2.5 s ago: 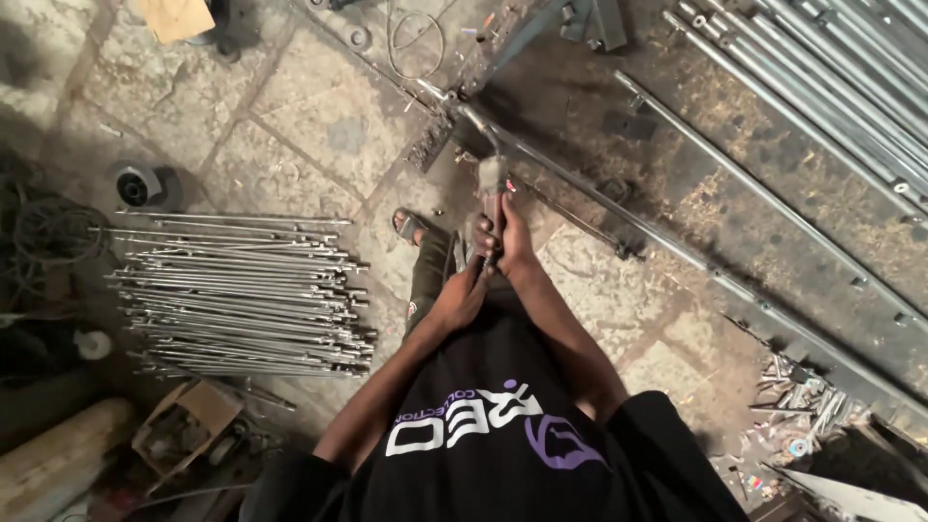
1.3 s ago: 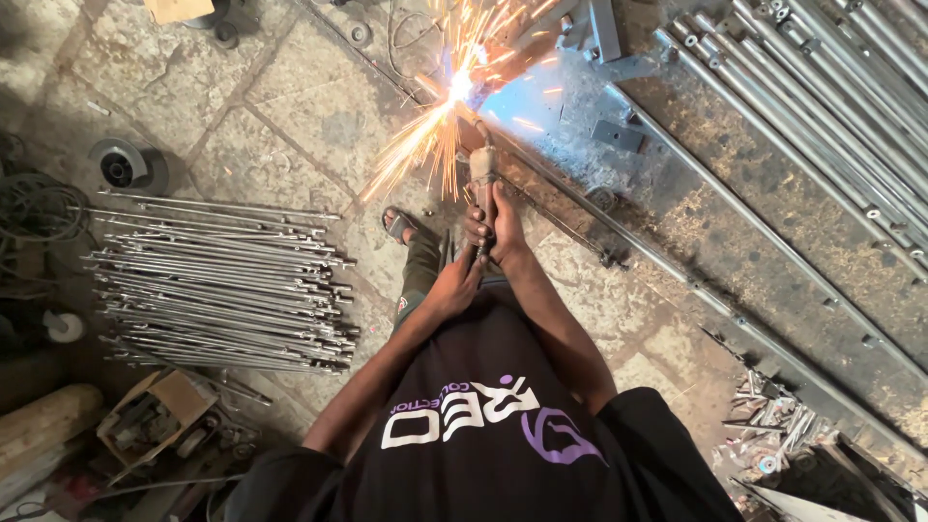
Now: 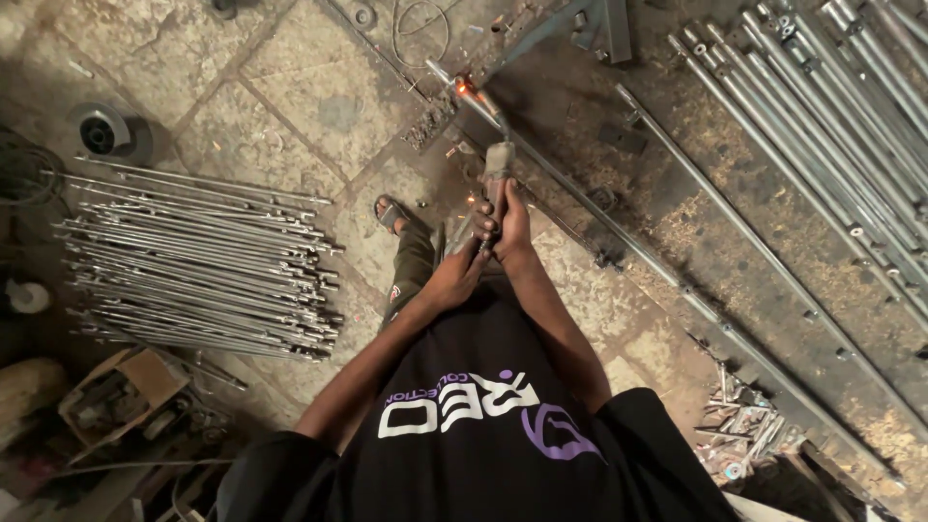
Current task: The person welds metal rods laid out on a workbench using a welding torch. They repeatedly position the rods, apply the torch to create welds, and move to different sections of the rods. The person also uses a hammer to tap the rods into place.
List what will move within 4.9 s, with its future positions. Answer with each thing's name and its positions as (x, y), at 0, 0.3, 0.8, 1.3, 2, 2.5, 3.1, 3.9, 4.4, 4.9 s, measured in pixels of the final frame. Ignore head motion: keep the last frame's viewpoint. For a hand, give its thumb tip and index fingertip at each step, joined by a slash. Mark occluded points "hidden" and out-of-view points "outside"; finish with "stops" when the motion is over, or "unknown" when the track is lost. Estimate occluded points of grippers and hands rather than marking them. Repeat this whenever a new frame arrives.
welding torch with black hose: (499, 165) (503, 167) (518, 182) (500, 184) stops
left hand: (485, 254)/(484, 236) (488, 256)/(485, 241) (497, 256)/(499, 257) (503, 205)/(489, 199) (501, 195)/(488, 192) stops
right hand: (513, 178)/(483, 179) (518, 181)/(484, 180) (517, 202)/(498, 193) (494, 207)/(513, 192) (488, 203)/(511, 191) (489, 206)/(512, 196) (489, 205)/(512, 194) (490, 209)/(508, 203) stops

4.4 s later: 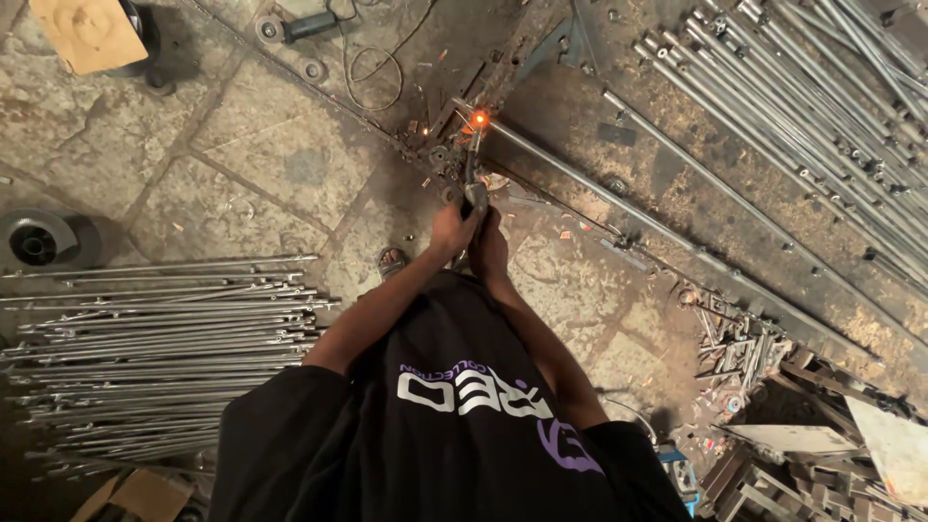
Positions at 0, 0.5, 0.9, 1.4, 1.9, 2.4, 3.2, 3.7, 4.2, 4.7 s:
welding torch with black hose: (476, 194) (477, 195) (478, 196) (492, 205) (578, 328) (595, 297) (588, 291) stops
left hand: (480, 207)/(467, 202) (483, 206)/(471, 204) (483, 209)/(468, 204) (487, 219)/(476, 217) (495, 325)/(481, 328) (525, 316)/(517, 313) (601, 292)/(587, 292) (600, 290)/(581, 292) stops
right hand: (475, 217)/(488, 204) (475, 219)/(490, 210) (477, 219)/(491, 206) (490, 226)/(499, 214) (598, 334)/(581, 319) (601, 312)/(585, 310) (575, 309)/(582, 295) (580, 301)/(578, 291) stops

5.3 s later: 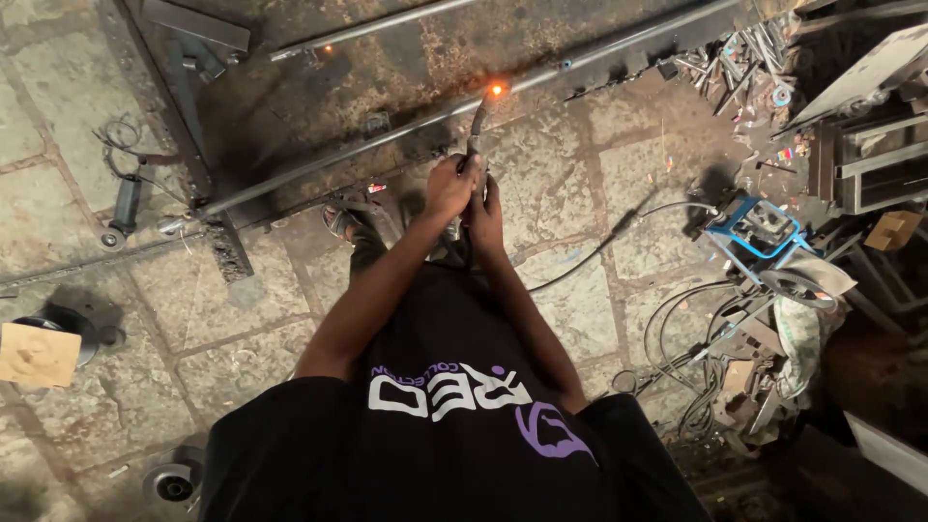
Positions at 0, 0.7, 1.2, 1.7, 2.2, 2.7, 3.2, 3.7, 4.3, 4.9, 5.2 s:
welding torch with black hose: (474, 164) (476, 164) (475, 165) (473, 166) (473, 166) (473, 165) (470, 162) (473, 157) (514, 140) (502, 177) (468, 153)
left hand: (478, 157)/(475, 177) (479, 156)/(473, 173) (479, 157)/(475, 175) (476, 157)/(474, 175) (481, 158)/(475, 180) (481, 158)/(475, 179) (474, 155)/(473, 177) (475, 154)/(471, 168) (447, 238)/(455, 234) (453, 292)/(451, 302) (463, 288)/(462, 304)
right hand: (475, 185)/(481, 172) (476, 184)/(475, 177) (475, 184)/(478, 172) (474, 186)/(475, 177) (475, 186)/(478, 176) (476, 187)/(482, 174) (474, 185)/(479, 174) (473, 180)/(475, 169) (513, 162)/(498, 160) (511, 171)/(502, 184) (466, 152)/(458, 157)

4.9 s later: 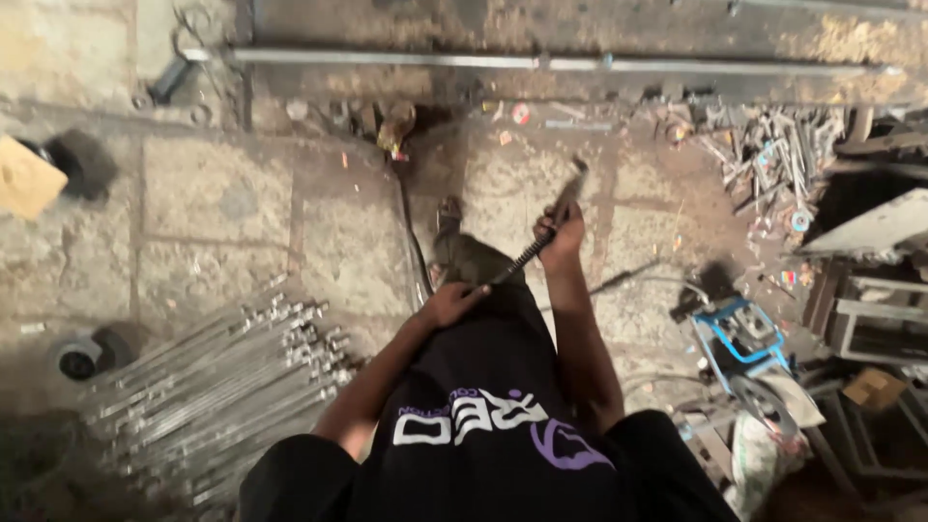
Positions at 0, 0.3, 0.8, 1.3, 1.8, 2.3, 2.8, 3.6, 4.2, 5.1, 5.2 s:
welding torch with black hose: (567, 200) (549, 166) (603, 152) (660, 133) (644, 126) stops
left hand: (486, 291)/(476, 301) (497, 290)/(487, 306) (536, 283)/(522, 298) (596, 276)/(577, 283) (598, 269)/(579, 285) stops
right hand: (575, 198)/(562, 207) (549, 164)/(537, 167) (610, 156)/(595, 163) (671, 142)/(641, 149) (659, 137)/(624, 144) stops

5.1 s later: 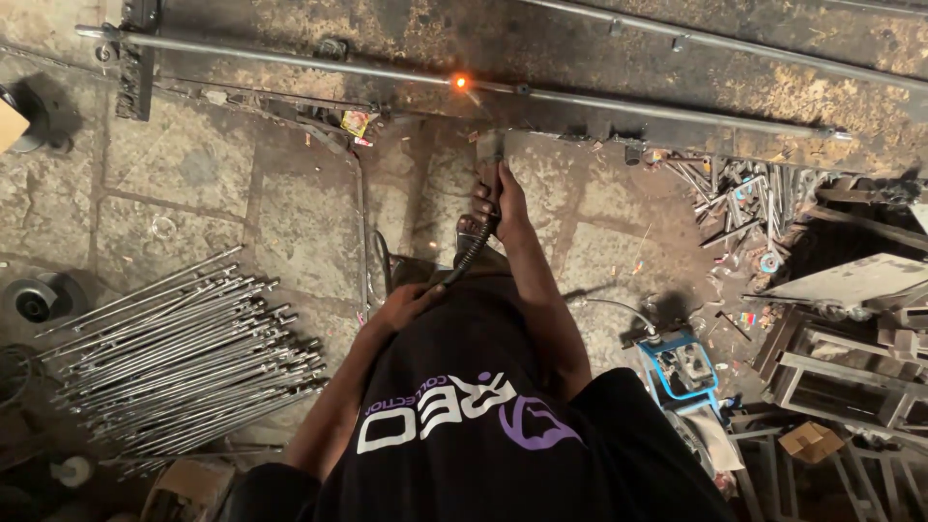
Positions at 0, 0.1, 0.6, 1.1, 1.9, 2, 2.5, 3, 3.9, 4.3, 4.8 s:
welding torch with black hose: (490, 151) (490, 150) (489, 148) (486, 150) (495, 149) (519, 151) (546, 200) (474, 192) stops
left hand: (440, 290)/(433, 298) (441, 288)/(435, 300) (439, 290)/(436, 299) (437, 289)/(437, 294) (437, 288)/(436, 295) (440, 281)/(445, 277) (485, 272)/(491, 261) (477, 204)/(461, 202) (471, 196)/(455, 193) stops
right hand: (506, 160)/(476, 168) (505, 159)/(476, 169) (504, 158)/(479, 170) (501, 158)/(471, 169) (509, 160)/(485, 163) (533, 167)/(512, 164) (540, 223)/(531, 218) (468, 221)/(481, 212) (461, 211)/(468, 214) (457, 212)/(464, 216) (455, 212)/(469, 210)

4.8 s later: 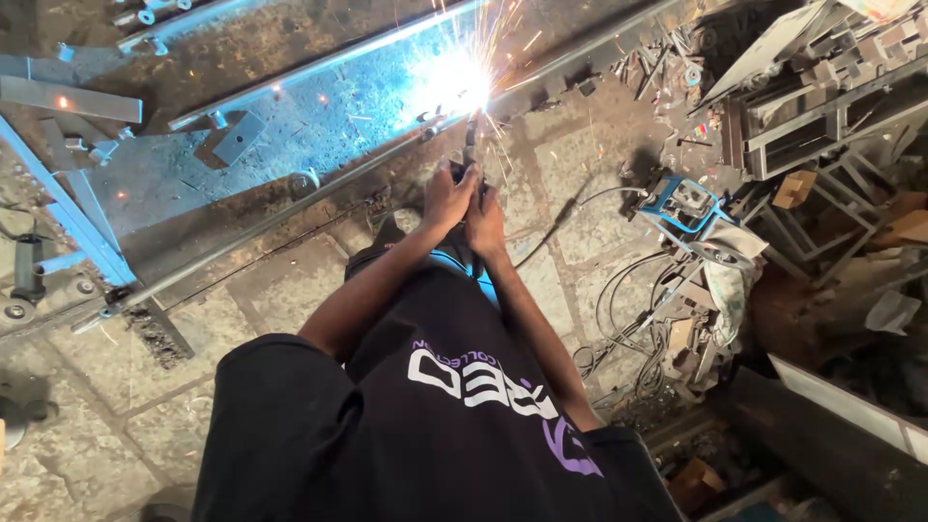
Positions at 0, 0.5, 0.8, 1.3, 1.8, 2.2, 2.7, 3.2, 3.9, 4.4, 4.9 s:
welding torch with black hose: (471, 168) (469, 168) (470, 169) (471, 168) (471, 167) (470, 170) (468, 169) (483, 167) (622, 154) (577, 89) (540, 116)
left hand: (476, 166)/(460, 172) (475, 169)/(459, 177) (477, 167)/(459, 174) (477, 166)/(461, 173) (478, 166)/(460, 174) (475, 167)/(458, 175) (476, 168)/(458, 173) (489, 168)/(473, 173) (504, 227)/(502, 224) (558, 247)/(539, 253) (580, 259)/(564, 274)
right hand: (470, 191)/(477, 183) (472, 189)/(477, 189) (474, 187)/(480, 192) (475, 186)/(479, 192) (476, 187)/(481, 187) (474, 190)/(474, 196) (473, 188)/(473, 195) (486, 191)/(486, 187) (641, 142)/(614, 144) (596, 99)/(587, 120) (558, 115)/(534, 142)

